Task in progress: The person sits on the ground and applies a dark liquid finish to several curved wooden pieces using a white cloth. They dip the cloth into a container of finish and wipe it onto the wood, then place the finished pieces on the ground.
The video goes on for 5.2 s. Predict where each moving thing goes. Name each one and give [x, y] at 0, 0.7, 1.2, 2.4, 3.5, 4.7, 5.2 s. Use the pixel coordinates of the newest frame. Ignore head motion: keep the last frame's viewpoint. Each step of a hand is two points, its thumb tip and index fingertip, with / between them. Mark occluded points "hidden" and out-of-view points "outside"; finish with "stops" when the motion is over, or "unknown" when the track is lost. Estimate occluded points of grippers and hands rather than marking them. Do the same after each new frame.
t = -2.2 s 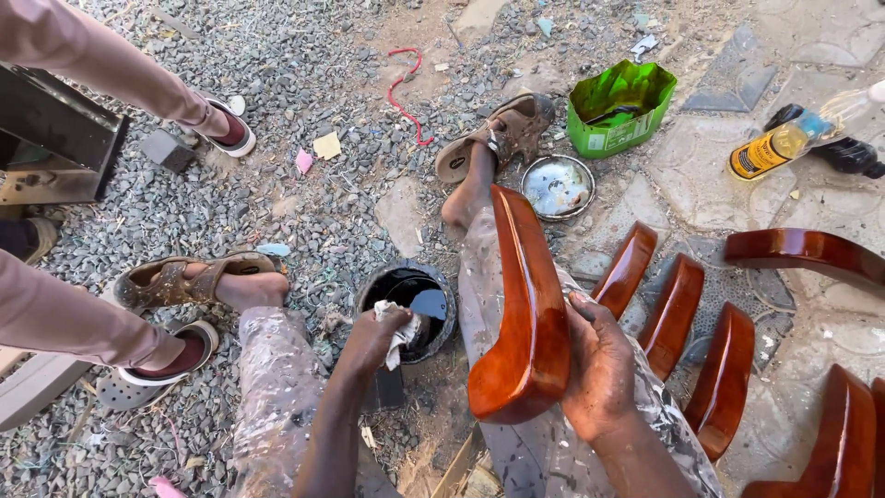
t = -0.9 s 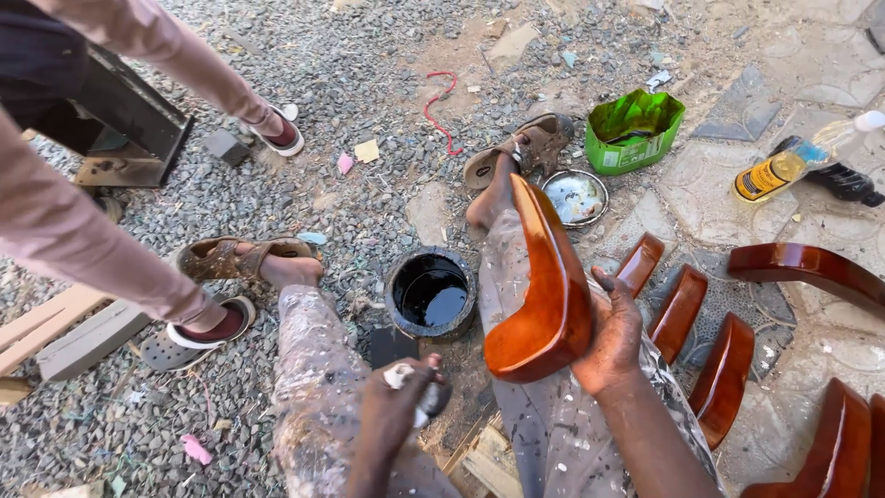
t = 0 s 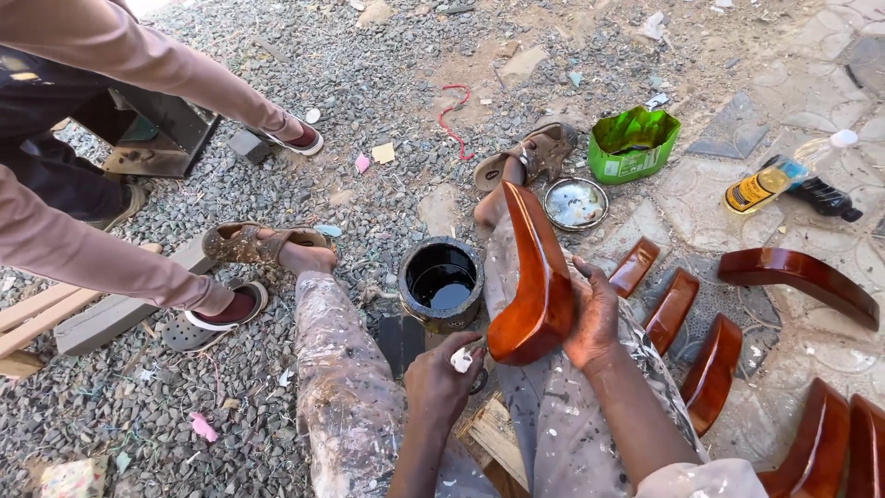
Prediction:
glossy reddish-brown curved wooden piece: [539, 279] [540, 281] [539, 285] [439, 445] [408, 454] [403, 462] [418, 463]
white cloth with dark stained pad: [466, 364] [460, 365] [436, 364] [309, 478] [297, 424] [302, 374] [332, 369]
left hand: [479, 353]/[474, 336] [470, 357]/[468, 340] [457, 351]/[445, 341] [316, 447]/[317, 433] [322, 425]/[319, 418] [303, 384]/[305, 368] [319, 388]/[332, 365]
right hand: [585, 262]/[540, 262] [587, 263]/[541, 264] [583, 263]/[538, 264] [449, 415]/[440, 426] [447, 431]/[410, 440] [473, 471]/[452, 447] [471, 489]/[460, 439]

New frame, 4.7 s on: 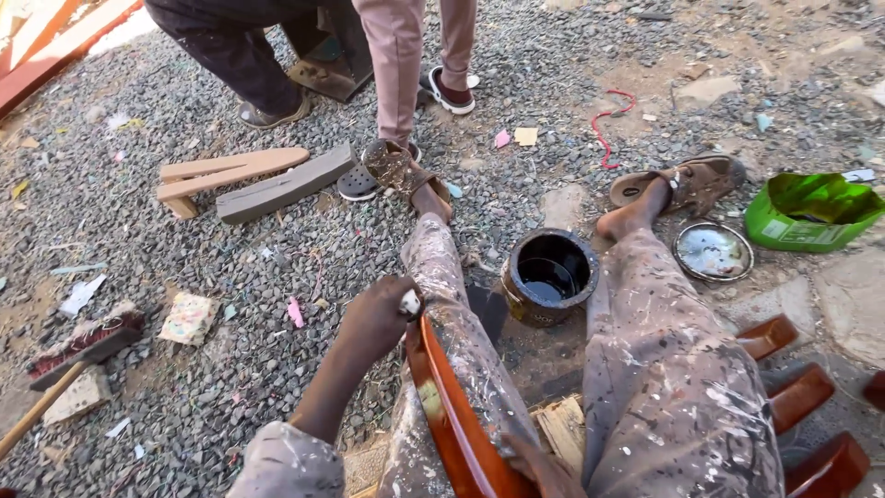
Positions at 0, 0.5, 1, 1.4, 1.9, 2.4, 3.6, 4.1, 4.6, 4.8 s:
glossy reddish-brown curved wooden piece: [456, 422] [475, 429] [469, 425] [468, 396] [487, 405] [528, 431] [661, 407] [683, 422] [688, 434] [691, 424]
white cloth with dark stained pad: [411, 303] [441, 310] [428, 293] [521, 488] [545, 497] [449, 387] outside [654, 452] [662, 450] outside
left hand: [409, 311]/[416, 300] [424, 320]/[441, 306] [424, 305]/[428, 289] [510, 433]/[522, 439] outside/[530, 451] [466, 406]/[469, 382] outside outside/[687, 479] outside/[716, 469] outside
right hand: [519, 464]/[505, 433] [516, 478]/[522, 428] [526, 461]/[537, 408] [563, 465]/[546, 391] [604, 435]/[548, 388] [619, 426]/[547, 405] [811, 496]/[685, 421] [803, 471]/[675, 403] [812, 473]/[676, 402] [849, 487]/[700, 408]

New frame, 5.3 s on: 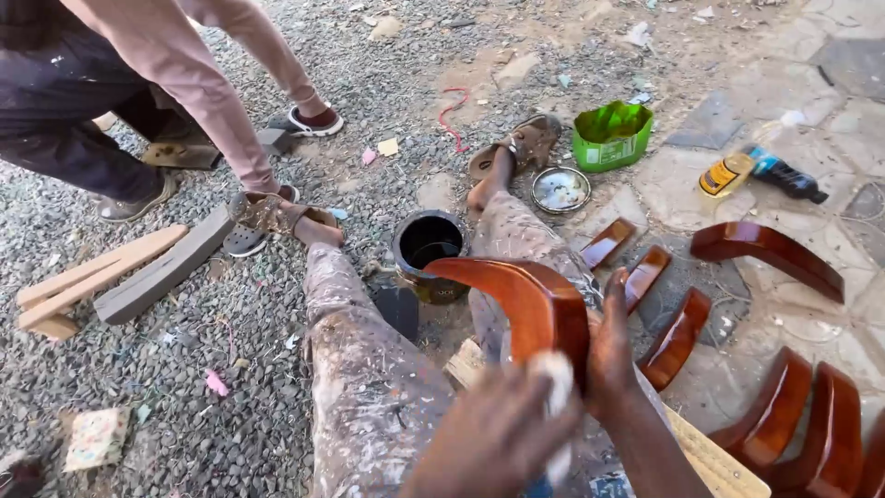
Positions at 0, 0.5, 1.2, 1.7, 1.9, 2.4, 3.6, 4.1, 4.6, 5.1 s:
glossy reddish-brown curved wooden piece: [532, 297] [545, 311] [538, 296] [534, 290] [550, 276] [554, 280] [582, 246] [570, 206] [539, 214] [445, 293]
white cloth with dark stained pad: [555, 401] [517, 305] [531, 416] [509, 403] [486, 394] [453, 375] [414, 293] [450, 278] [446, 285] [257, 387]
left hand: [553, 412]/[564, 394] [515, 327]/[526, 300] [546, 418]/[548, 394] [523, 403]/[525, 383] [513, 403]/[508, 387] [485, 371]/[480, 351] [431, 286]/[430, 285] [444, 277]/[445, 271] [449, 274]/[443, 290] [255, 361]/[268, 349]
right hand: [629, 286]/[535, 304] [620, 301]/[537, 280] [642, 289]/[557, 295] [639, 277]/[555, 288] [639, 279]/[564, 275] [646, 293]/[586, 281] [606, 301]/[591, 272] [579, 255]/[573, 231] [560, 249]/[547, 234] [523, 312]/[474, 285]

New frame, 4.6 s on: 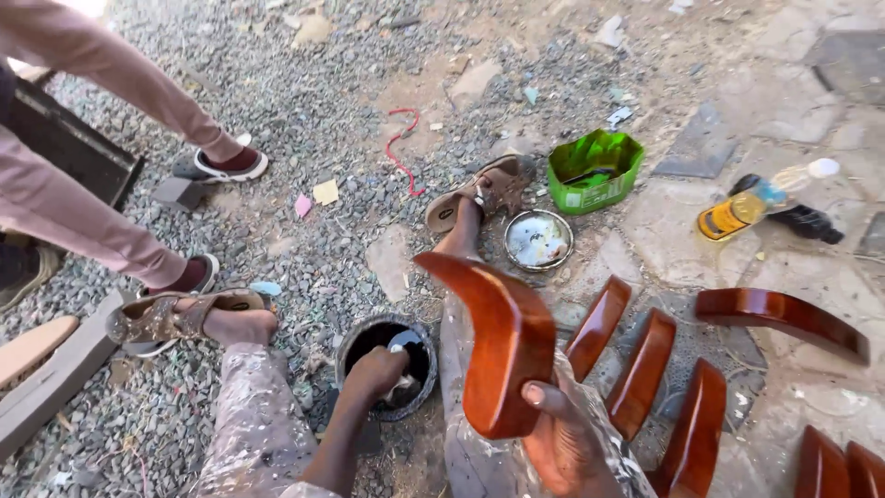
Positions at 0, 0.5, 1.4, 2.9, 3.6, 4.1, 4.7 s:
glossy reddish-brown curved wooden piece: [501, 325] outside outside outside outside outside outside
white cloth with dark stained pad: [398, 371] outside outside outside outside outside outside
left hand: [400, 359]/[395, 375] outside outside outside outside outside outside
right hand: [531, 394]/[513, 342] outside/[412, 476] outside outside outside/[450, 477] [501, 480]/[469, 438] outside

